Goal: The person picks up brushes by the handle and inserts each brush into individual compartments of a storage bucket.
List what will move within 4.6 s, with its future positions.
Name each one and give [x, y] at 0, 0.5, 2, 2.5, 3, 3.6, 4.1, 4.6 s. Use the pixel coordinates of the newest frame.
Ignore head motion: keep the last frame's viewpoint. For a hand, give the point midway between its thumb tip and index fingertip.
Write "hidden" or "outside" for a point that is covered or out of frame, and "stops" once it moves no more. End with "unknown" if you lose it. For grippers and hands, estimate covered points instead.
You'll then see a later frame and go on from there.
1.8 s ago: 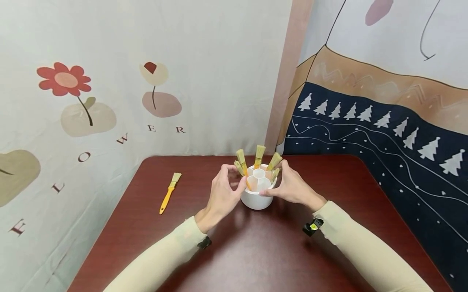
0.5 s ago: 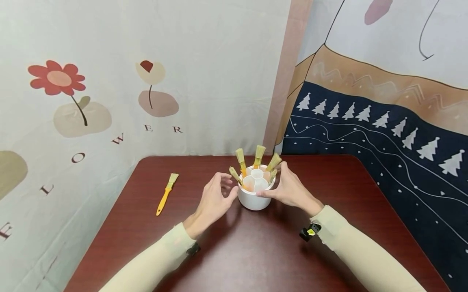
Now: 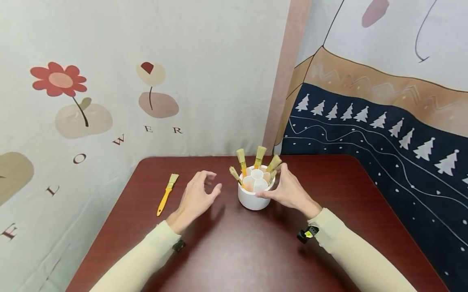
yellow-handled paintbrush: [168, 192] hidden [176, 187] [185, 188] [200, 190] [207, 192] stops
left hand: [212, 182] [193, 180] [173, 188] [182, 188] [197, 191] [204, 192] stops

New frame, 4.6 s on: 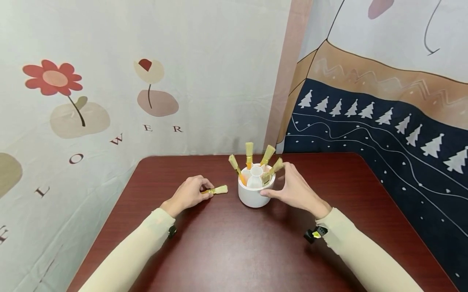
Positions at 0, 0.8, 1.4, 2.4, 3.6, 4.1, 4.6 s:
yellow-handled paintbrush: [208, 191] [208, 192] [207, 192] [206, 181] [220, 170] [223, 168] [227, 166]
left hand: [206, 193] [206, 193] [206, 192] [203, 181] [215, 170] [218, 166] [220, 164]

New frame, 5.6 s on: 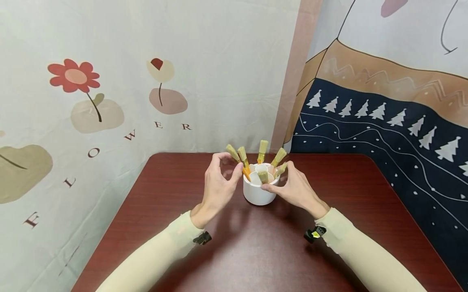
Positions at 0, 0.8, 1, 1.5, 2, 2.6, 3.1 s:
yellow-handled paintbrush: [241, 163] [247, 170] [247, 171] [248, 173] [248, 174] stops
left hand: [231, 161] [239, 171] [240, 173] [240, 175] stops

